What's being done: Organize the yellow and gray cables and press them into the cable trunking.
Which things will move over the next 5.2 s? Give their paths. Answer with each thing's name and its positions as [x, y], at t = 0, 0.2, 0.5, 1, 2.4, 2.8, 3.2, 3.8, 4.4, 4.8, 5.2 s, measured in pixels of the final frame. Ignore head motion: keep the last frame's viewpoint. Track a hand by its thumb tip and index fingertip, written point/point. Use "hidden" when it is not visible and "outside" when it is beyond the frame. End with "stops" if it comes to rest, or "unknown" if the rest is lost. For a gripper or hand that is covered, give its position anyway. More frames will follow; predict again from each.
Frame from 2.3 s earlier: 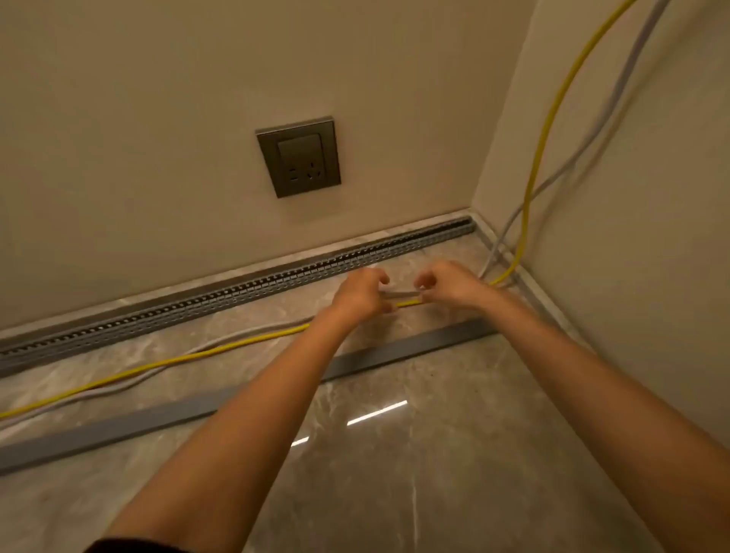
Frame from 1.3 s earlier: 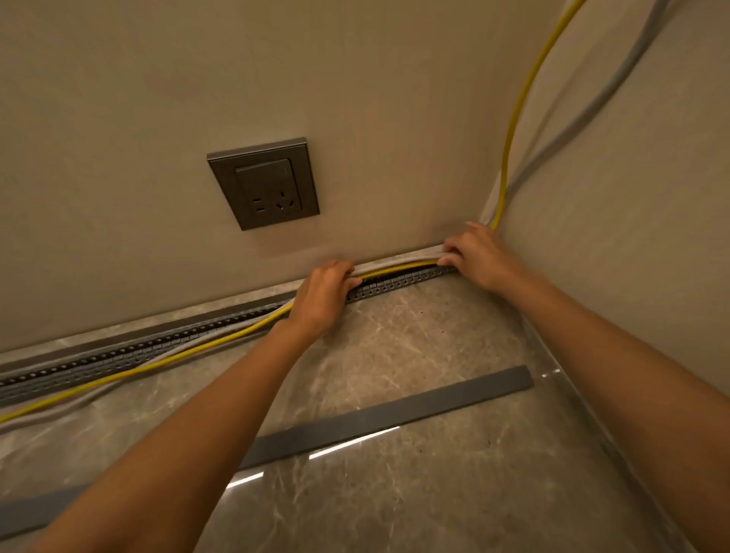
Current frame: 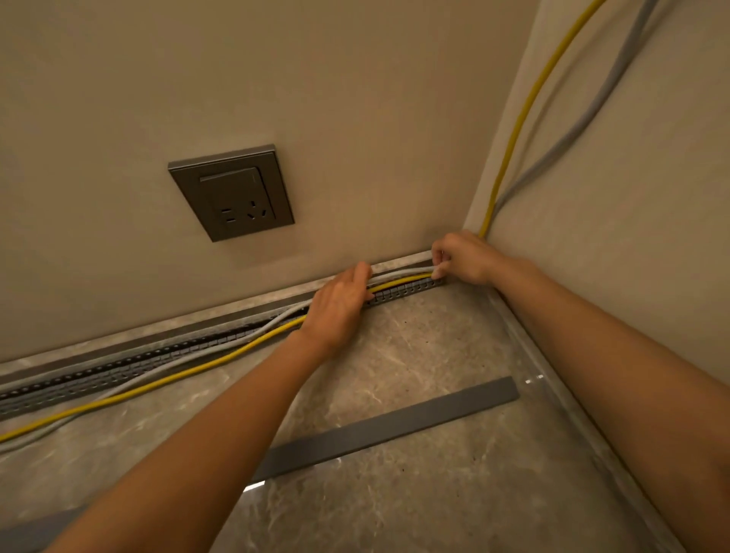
yellow and gray cables: [399, 277] [399, 274] [399, 277] [396, 282] [350, 303] [347, 303] [335, 307] [279, 320] [278, 316] [282, 319] [290, 317]
left hand: [364, 287]/[365, 273] [353, 294]/[357, 288] [355, 301]/[346, 303] [359, 283]/[353, 287] [349, 301]/[355, 288] [344, 315]/[356, 296] [312, 303]/[318, 290] [240, 334]/[238, 327] [227, 352]/[232, 343] [223, 376]/[226, 364] [246, 319]/[260, 303]
right hand: [431, 277]/[435, 270] [442, 265]/[439, 264] [448, 264]/[444, 265] [448, 264]/[447, 264] [453, 265]/[454, 255] [458, 272]/[450, 271] [430, 286]/[414, 270] [310, 309]/[307, 300] [309, 305]/[310, 304] [316, 306]/[310, 312] [314, 329]/[313, 312]

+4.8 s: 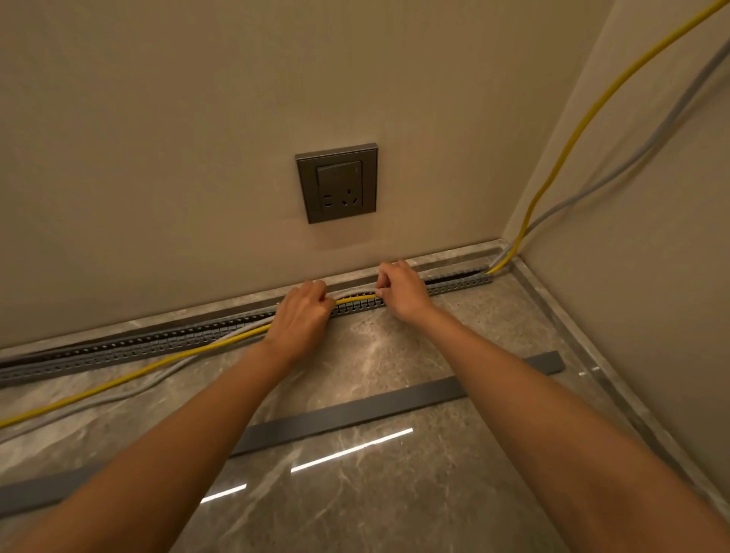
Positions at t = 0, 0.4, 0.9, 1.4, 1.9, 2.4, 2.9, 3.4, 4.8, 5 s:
yellow and gray cables: [354, 296] [361, 295] [362, 297] [362, 297] [363, 298] [332, 305] [303, 316] [261, 324] [267, 320] [271, 323]
left hand: [301, 344]/[307, 332] [325, 294]/[334, 282] [330, 298]/[334, 291] [338, 297]/[339, 291] [328, 315]/[333, 305] [328, 318]/[341, 294] [256, 324]/[261, 306] [215, 338]/[229, 317] [218, 315]/[231, 306] [233, 327]/[241, 317]
right hand: [381, 287]/[380, 290] [381, 306]/[379, 292] [393, 297]/[379, 286] [386, 293]/[378, 293] [382, 307]/[377, 292] [387, 311]/[375, 301] [349, 314]/[340, 307] [299, 316]/[293, 307] [297, 324]/[297, 315] [298, 330]/[297, 316]

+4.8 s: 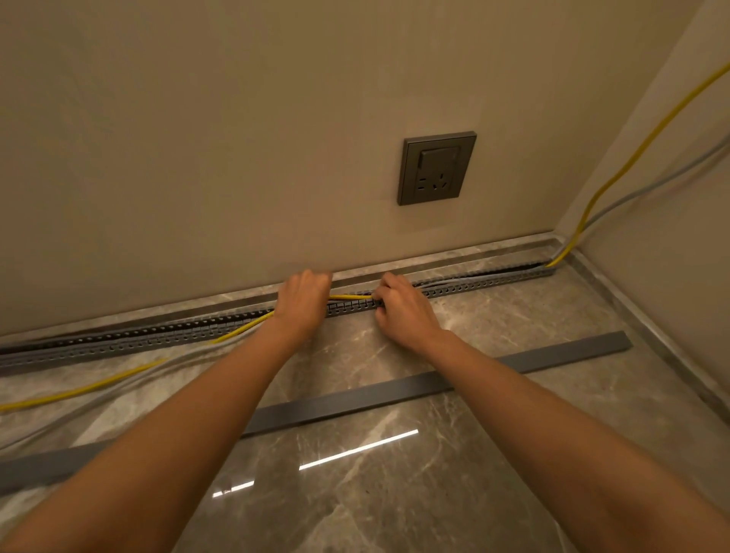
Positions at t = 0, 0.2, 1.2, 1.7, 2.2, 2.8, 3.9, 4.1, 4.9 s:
yellow and gray cables: [351, 296] [355, 300] [391, 295] [391, 295] [341, 303] [234, 322] [249, 316] [251, 315] [267, 317]
left hand: [308, 290]/[316, 283] [322, 301]/[325, 294] [364, 307]/[365, 294] [366, 311]/[363, 300] [294, 311]/[295, 301] [182, 333]/[198, 314] [234, 314]/[232, 317] [237, 310]/[234, 314] [234, 326]/[237, 322]
right hand: [381, 300]/[377, 293] [383, 306]/[377, 294] [426, 305]/[414, 293] [428, 308]/[413, 287] [385, 308]/[375, 300] [275, 336]/[264, 308] [260, 352]/[262, 308] [267, 351]/[264, 304] [299, 327]/[299, 307]

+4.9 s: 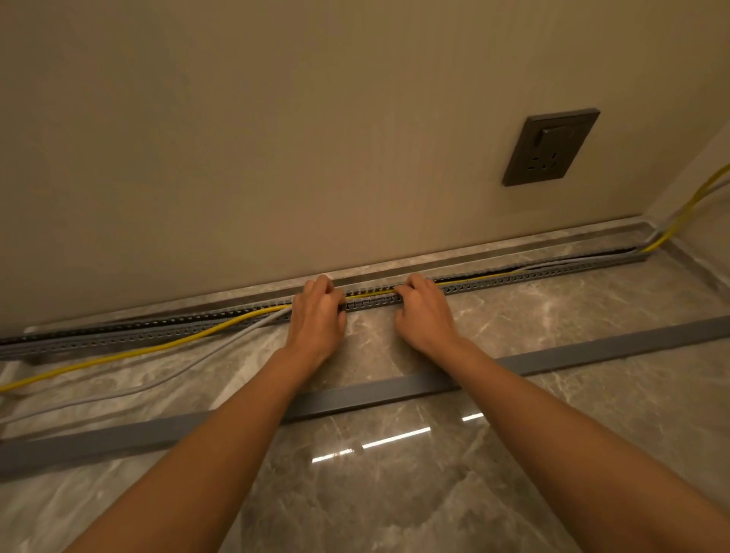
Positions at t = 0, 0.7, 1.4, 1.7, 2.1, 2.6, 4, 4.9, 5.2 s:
yellow and gray cables: [370, 295] [290, 308] [266, 310] [265, 306] [264, 310] [272, 314] [230, 320] [129, 341] [146, 339]
left hand: [341, 303]/[341, 300] [265, 318]/[246, 304] [203, 342]/[215, 325] [183, 350]/[198, 331] [205, 335]/[210, 334] [234, 324]/[238, 312] [189, 326]/[211, 307] [108, 357]/[111, 332] [117, 345]/[125, 337]
right hand: [403, 305]/[397, 287] [331, 310]/[315, 295] [311, 303]/[304, 300] [311, 305]/[306, 304] [306, 338]/[307, 314] [314, 330]/[302, 315] [260, 344]/[254, 316] [168, 332]/[168, 330] [184, 332]/[182, 330]

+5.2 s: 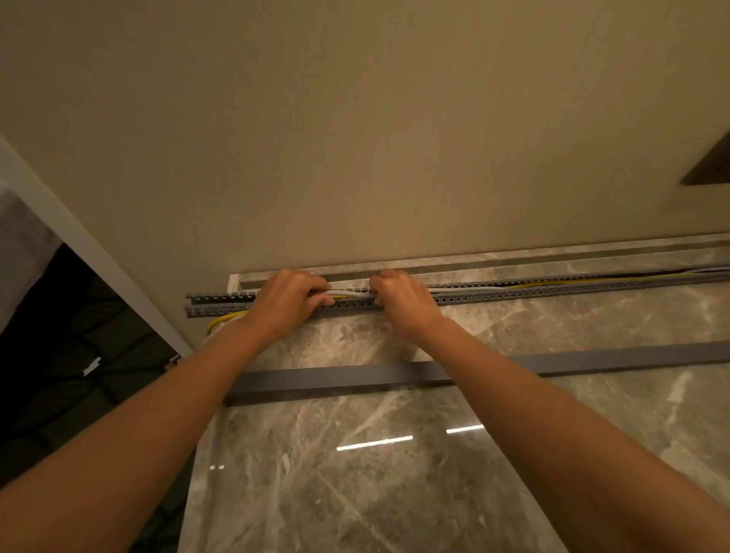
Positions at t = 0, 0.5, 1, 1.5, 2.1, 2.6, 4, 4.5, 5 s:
yellow and gray cables: [351, 294] [338, 295] [326, 296] [316, 289] [352, 288] [298, 304] [297, 287] [392, 290] [446, 289]
left hand: [333, 296]/[330, 290] [330, 290]/[325, 290] [335, 302]/[322, 297] [317, 303]/[316, 309] [202, 334]/[204, 320] [214, 346]/[210, 344] [190, 292]/[191, 300] [209, 303]/[217, 300] [283, 305]/[296, 299]
right hand: [389, 291]/[378, 290] [391, 305]/[375, 287] [392, 316]/[376, 293] [378, 305]/[368, 289] [260, 311]/[246, 288] [255, 307]/[251, 303] [283, 293]/[274, 289] [292, 322]/[279, 314] [358, 329]/[344, 314]

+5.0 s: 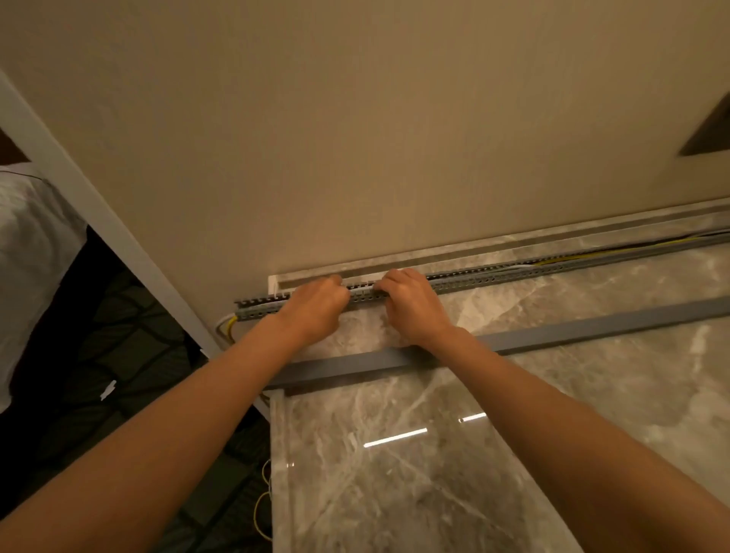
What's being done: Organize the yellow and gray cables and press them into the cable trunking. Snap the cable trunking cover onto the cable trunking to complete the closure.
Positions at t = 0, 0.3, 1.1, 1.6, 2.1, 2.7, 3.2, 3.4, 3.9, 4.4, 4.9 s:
yellow and gray cables: [456, 279] [465, 277] [493, 272] [479, 265] stops
gray trunking cover: [542, 335] [542, 335] [542, 335] [542, 335] [533, 319] [519, 310] [537, 292] [542, 289] [542, 276] [541, 274] [547, 268]
left hand: [329, 297]/[337, 292] [343, 296]/[344, 287] [427, 289]/[422, 281] [511, 287]/[494, 286] [561, 330]/[552, 304] [684, 290]/[671, 286] outside/[712, 256] outside outside/[724, 226] outside outside
right hand: [398, 316]/[382, 302] [394, 300]/[378, 283] [526, 292]/[514, 270] [558, 305]/[543, 275] [652, 326]/[625, 302] [717, 298]/[694, 290] outside outside outside outside outside

